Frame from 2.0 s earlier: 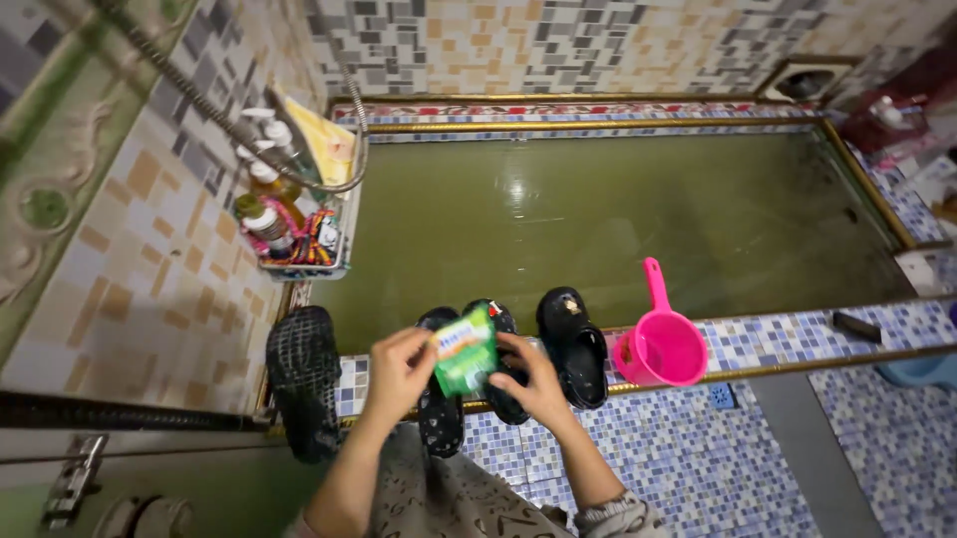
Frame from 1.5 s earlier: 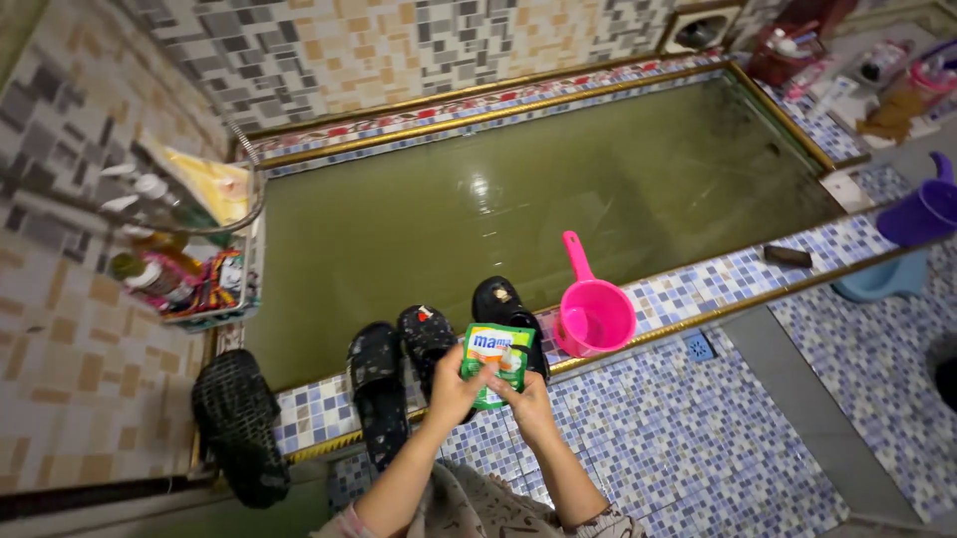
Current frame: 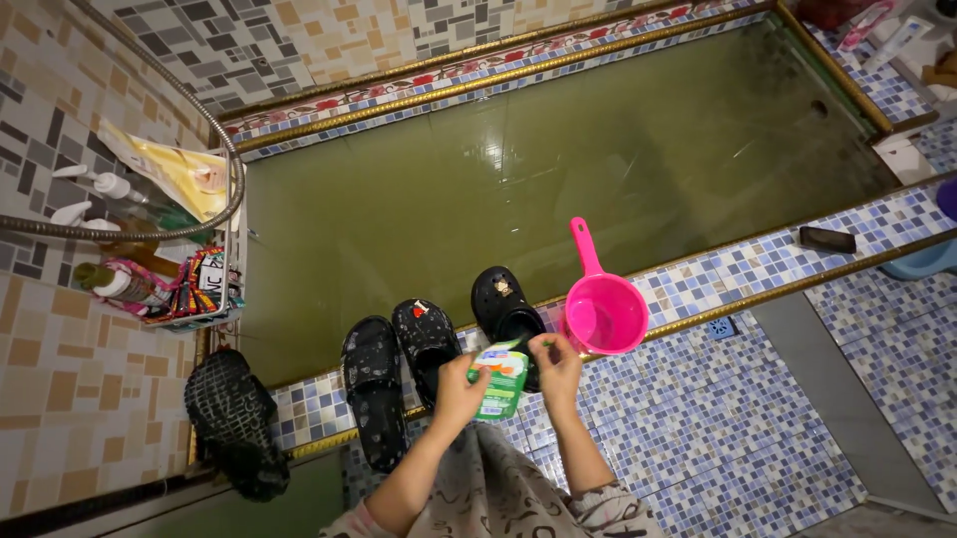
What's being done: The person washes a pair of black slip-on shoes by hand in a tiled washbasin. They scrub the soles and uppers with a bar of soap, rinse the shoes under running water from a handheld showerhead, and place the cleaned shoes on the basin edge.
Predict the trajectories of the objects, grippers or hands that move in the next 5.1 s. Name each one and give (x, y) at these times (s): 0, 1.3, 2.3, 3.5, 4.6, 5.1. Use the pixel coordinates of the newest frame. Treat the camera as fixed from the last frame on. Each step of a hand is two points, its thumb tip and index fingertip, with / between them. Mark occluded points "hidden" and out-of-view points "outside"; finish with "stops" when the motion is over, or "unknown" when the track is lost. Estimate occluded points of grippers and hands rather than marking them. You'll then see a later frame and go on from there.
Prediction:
green soap refill pouch: (501, 380) (178, 255) (206, 241) stops
small pale sachet: hidden hidden (303, 292) (311, 255) hidden hidden
left hand: (488, 366)/(483, 355) (143, 258)/(150, 254) (190, 248)/(152, 234) (322, 265)/(323, 259) (190, 265)/(185, 251) (199, 266)/(196, 269)
right hand: (532, 343)/(534, 343) (498, 370)/(516, 330) (500, 372)/(518, 333) (516, 353)/(528, 317) (506, 366)/(517, 325) (505, 368)/(517, 325)

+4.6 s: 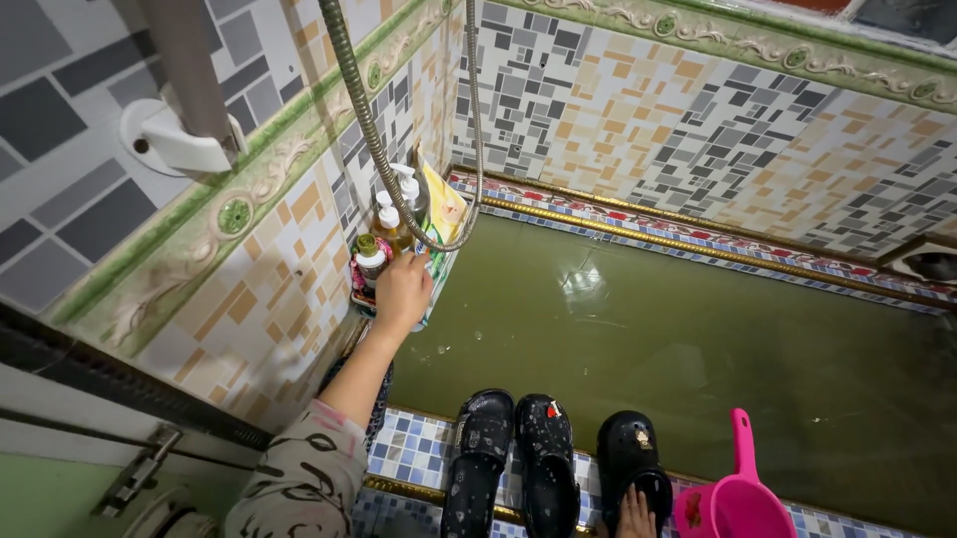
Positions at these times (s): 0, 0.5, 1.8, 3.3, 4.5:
black clog with a beige cartoon charm: (632, 469) (632, 469) (644, 490) (654, 415) (622, 438)
left hand: (424, 271)/(427, 259) (418, 272)/(414, 273) (620, 530)/(602, 474) (590, 407)/(628, 412) (580, 411)/(620, 428)
right hand: (596, 511)/(624, 475) (595, 513)/(624, 476) outside outside (586, 492)/(606, 473)

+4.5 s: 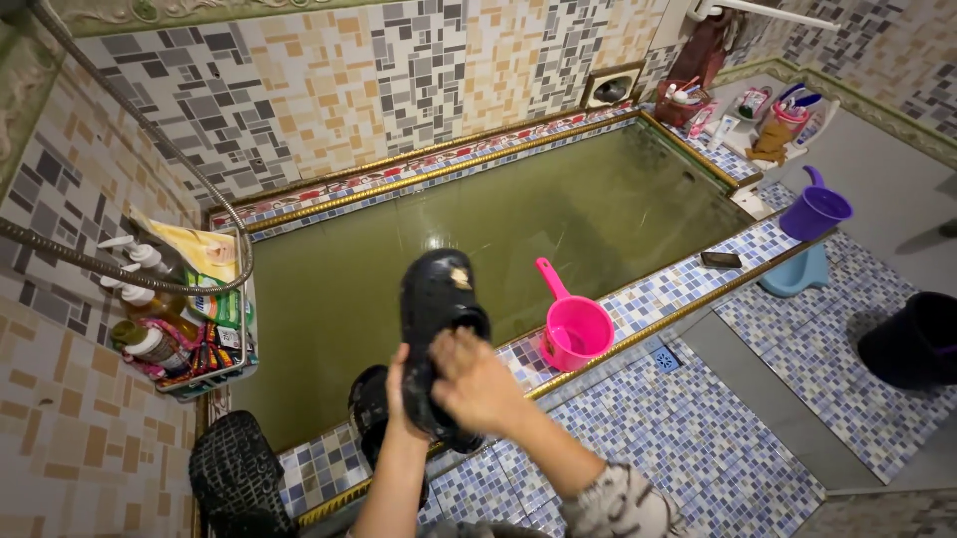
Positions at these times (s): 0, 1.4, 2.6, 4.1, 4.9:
black clog with a beige cartoon charm: (444, 341) (457, 355) (472, 326) (492, 337) (553, 361)
left hand: (405, 344)/(444, 335) (432, 390)/(454, 377) (443, 338)/(474, 328) (434, 310)/(448, 320) (536, 330)/(496, 292)
right hand: (444, 397)/(447, 373) (499, 343)/(457, 321) (518, 356)/(498, 333) (459, 386)/(449, 340) (515, 349)/(515, 316)

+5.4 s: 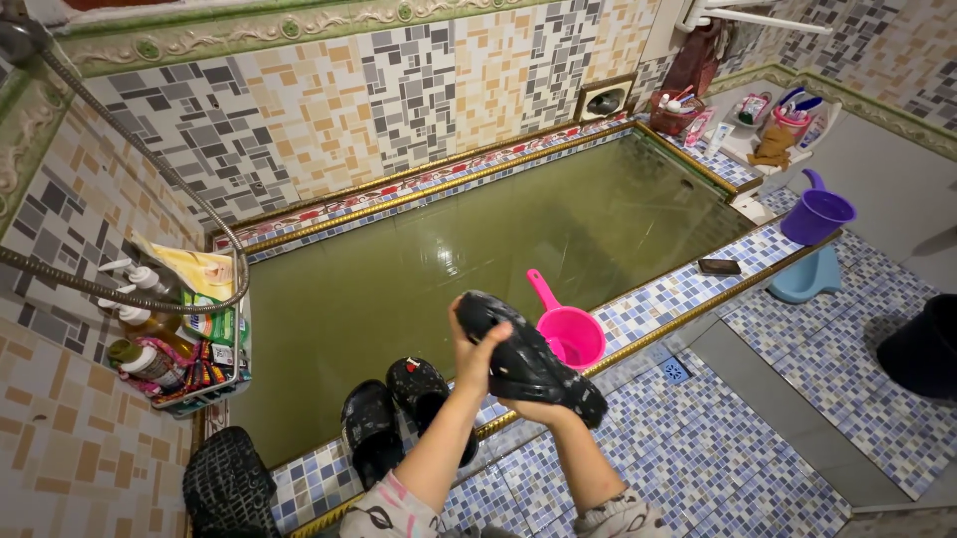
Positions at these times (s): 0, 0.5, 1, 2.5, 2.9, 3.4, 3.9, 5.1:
black clog with a beige cartoon charm: (526, 360) (523, 352) (526, 340) (522, 378) (517, 375) (478, 359) (476, 344) (536, 364)
left hand: (503, 327)/(476, 300) (489, 315)/(456, 290) (498, 310)/(457, 283) (503, 332)/(526, 325) (498, 331)/(520, 318) (440, 313)/(470, 302) (403, 288)/(440, 276) (478, 333)/(490, 296)
right hand: (493, 390)/(494, 354) (476, 402)/(477, 354) (499, 409)/(498, 364) (486, 379)/(480, 353) (494, 373)/(488, 349) (496, 400)/(476, 367) (512, 447)/(522, 410) (562, 369)/(516, 351)

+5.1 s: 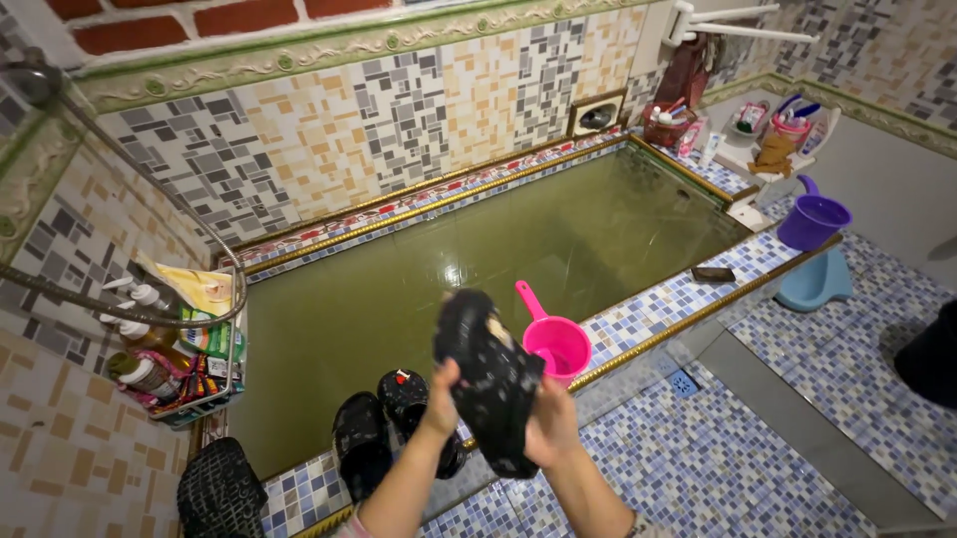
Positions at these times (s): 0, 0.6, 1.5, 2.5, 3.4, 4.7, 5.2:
black clog with a beige cartoon charm: (492, 383) (526, 397) (500, 386) (482, 404) stops
black slide sandal: (221, 490) (221, 490) (221, 490) (304, 435) (412, 378) (364, 406) (332, 375)
left hand: (448, 353)/(465, 316) (488, 352)/(463, 322) (343, 430)/(303, 422) (338, 463)/(271, 417) (429, 408)/(445, 396) (395, 419)/(406, 394) (409, 409)/(353, 375)
right hand: (533, 388)/(491, 370) (485, 422)/(493, 379) (504, 386)/(506, 375) (536, 373)/(487, 385) (394, 409)/(390, 344) (443, 370)/(390, 333) (386, 452)/(378, 401)

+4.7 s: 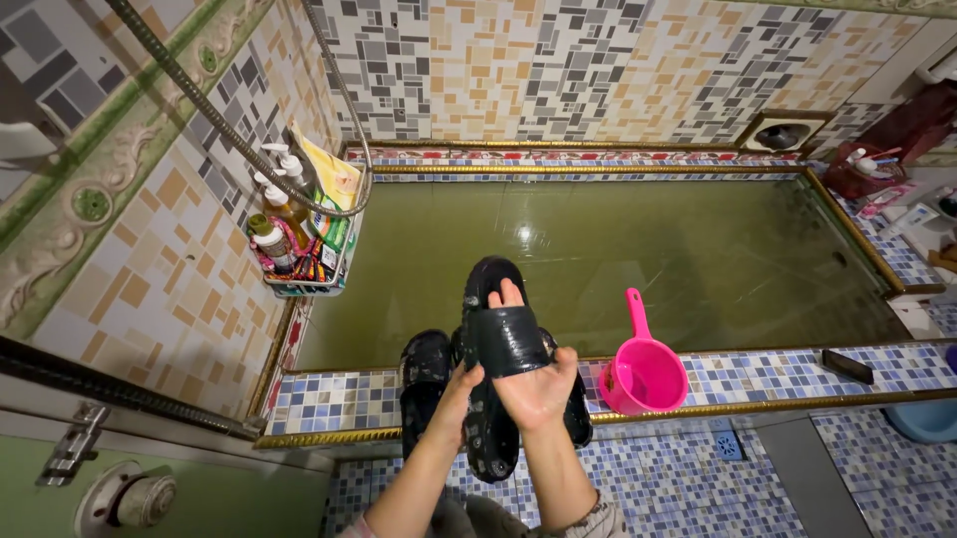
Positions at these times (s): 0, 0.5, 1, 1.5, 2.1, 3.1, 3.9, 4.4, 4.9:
black slide sandal: (498, 366) (476, 323) (505, 358) (461, 352) (479, 345) (806, 495) outside (939, 499) (903, 401)
left hand: (478, 369)/(490, 347) (498, 367)/(453, 312) (503, 410)/(487, 334) (445, 355)/(472, 361) (464, 349)/(489, 360) (826, 512)/(802, 435) outside (916, 503)/(900, 484) (890, 403)/(877, 384)
right hand: (563, 353)/(512, 291) (475, 403)/(481, 352) (531, 316)/(518, 284) (533, 338)/(509, 311) (453, 458)/(471, 389) outside/(787, 503) outside (924, 507)/(913, 486) (883, 488)/(908, 453)

